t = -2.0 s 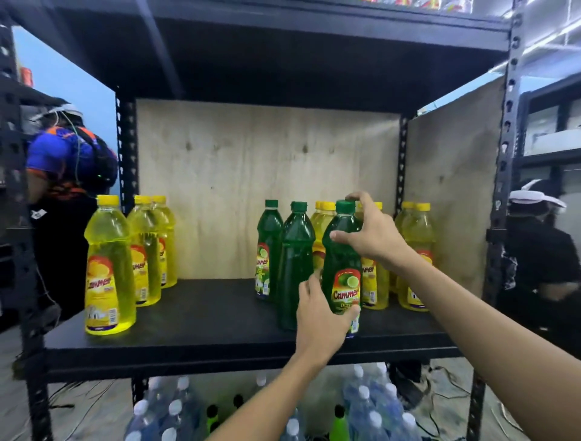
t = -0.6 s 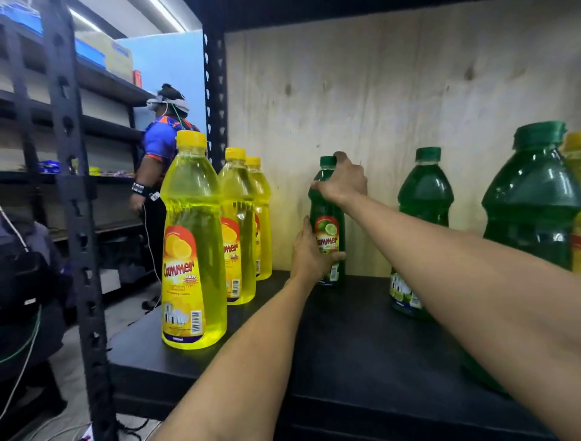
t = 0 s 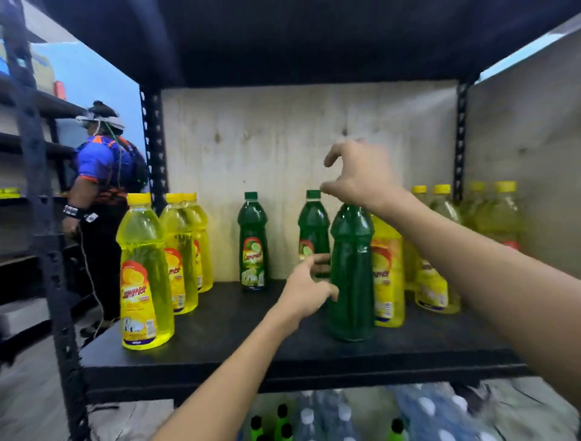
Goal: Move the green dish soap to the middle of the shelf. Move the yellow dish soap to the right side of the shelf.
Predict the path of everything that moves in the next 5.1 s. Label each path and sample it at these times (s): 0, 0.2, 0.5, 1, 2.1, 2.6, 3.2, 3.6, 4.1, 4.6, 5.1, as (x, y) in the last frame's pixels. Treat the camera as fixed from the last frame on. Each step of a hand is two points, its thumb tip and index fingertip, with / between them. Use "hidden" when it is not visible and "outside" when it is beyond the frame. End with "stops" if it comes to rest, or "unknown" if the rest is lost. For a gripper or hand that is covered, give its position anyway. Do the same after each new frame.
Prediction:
green dish soap bottle: (351, 271) (351, 271) (350, 266) (311, 264) (247, 251) stops
green dish soap bottle: (313, 238) (313, 238) (313, 238) (313, 238) (313, 238) (313, 238) (278, 264) (233, 267) stops
yellow dish soap bottle: (388, 268) (388, 268) (388, 268) (388, 268) (388, 268) (388, 268) (388, 268) (388, 268) (388, 268) (388, 268) (345, 246)
left hand: (331, 293)/(335, 259) (365, 301)/(335, 268) (374, 302)/(328, 270) (350, 293)/(286, 265) (265, 300)/(222, 263) (324, 281)/(289, 258) (307, 309)/(260, 275) (269, 308)/(221, 284) (262, 316)/(197, 271) (389, 306)/(348, 273) (365, 286)/(331, 263)
right hand: (323, 187)/(326, 163) (334, 217)/(363, 190) (335, 228)/(350, 205) (301, 241)/(306, 204) (241, 246)/(247, 209) (294, 221)/(325, 207) (260, 229)/(269, 211) (207, 233)/(225, 212) (214, 247)/(236, 215) (366, 221)/(398, 200) (331, 238)/(344, 198)

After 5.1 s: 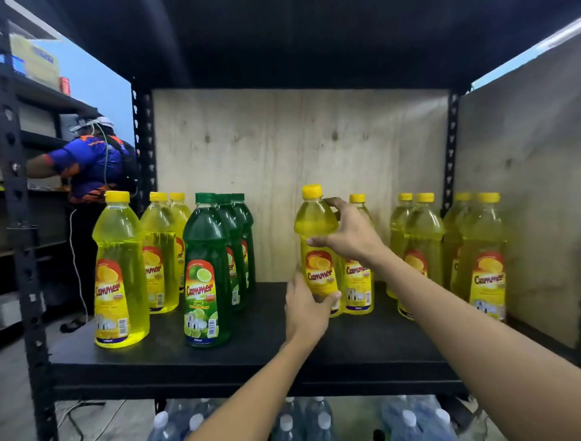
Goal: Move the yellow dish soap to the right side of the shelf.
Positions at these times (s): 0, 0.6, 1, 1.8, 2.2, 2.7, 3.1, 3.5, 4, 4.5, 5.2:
yellow dish soap bottle: (319, 252) (296, 243) (296, 242) (303, 241) stops
yellow dish soap bottle: (358, 259) (358, 259) (358, 259) (355, 253) (303, 252) (292, 254) (297, 252) stops
yellow dish soap bottle: (423, 255) (423, 255) (423, 255) (423, 255) (423, 255) (423, 255) (423, 255) (424, 259) (346, 263) (298, 270) (295, 271)
left hand: (341, 292)/(310, 268) (305, 273)/(283, 256) (306, 273)/(284, 254) (375, 297)/(337, 264) (319, 294)/(285, 267) (308, 297)/(278, 270) (374, 287)/(366, 255) (437, 313)/(412, 284) (363, 309)/(337, 276) (319, 313)/(283, 278) (445, 310)/(437, 283)
right hand: (307, 243)/(324, 203) (292, 231)/(304, 206) (293, 234)/(304, 210) (341, 241)/(364, 220) (291, 240)/(312, 218) (279, 241)/(303, 219) (391, 217)/(409, 188) (408, 236)/(436, 222) (339, 240)/(350, 221) (292, 250)/(301, 225) (460, 231)/(502, 214)

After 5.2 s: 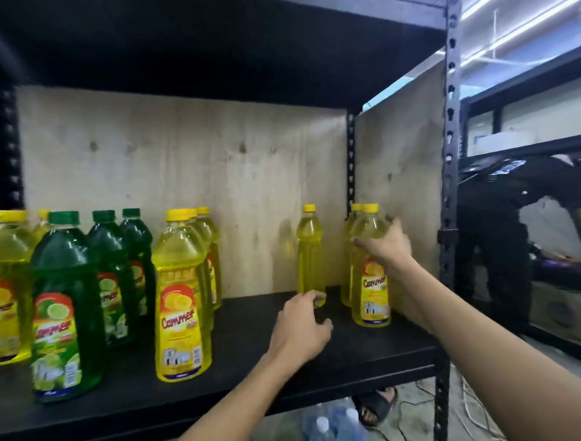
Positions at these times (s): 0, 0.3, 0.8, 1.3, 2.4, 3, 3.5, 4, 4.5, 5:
yellow dish soap bottle: (370, 266) (372, 266) (286, 253) (262, 253) stops
yellow dish soap bottle: (310, 255) (310, 255) (310, 255) (310, 255) (309, 259) (279, 272) stops
yellow dish soap bottle: (350, 255) (350, 255) (350, 255) (350, 255) (350, 255) (350, 255) (350, 255) (350, 255) (362, 258) (344, 279)
left hand: (331, 317)/(327, 291) (345, 316)/(328, 289) (303, 292)/(272, 272) (277, 286)/(248, 271) (307, 306)/(295, 285) (307, 309)/(265, 290) (300, 303)/(260, 288) (328, 278)/(324, 248) (357, 304)/(336, 285) (351, 323)/(329, 297)
right hand: (347, 240)/(382, 223) (353, 246)/(382, 230) (267, 233)/(297, 215) (252, 240)/(274, 226) (296, 246)/(315, 225) (272, 256)/(277, 230) (270, 256)/(275, 228) (342, 233)/(367, 216) (341, 236)/(365, 224) (317, 241)/(349, 227)

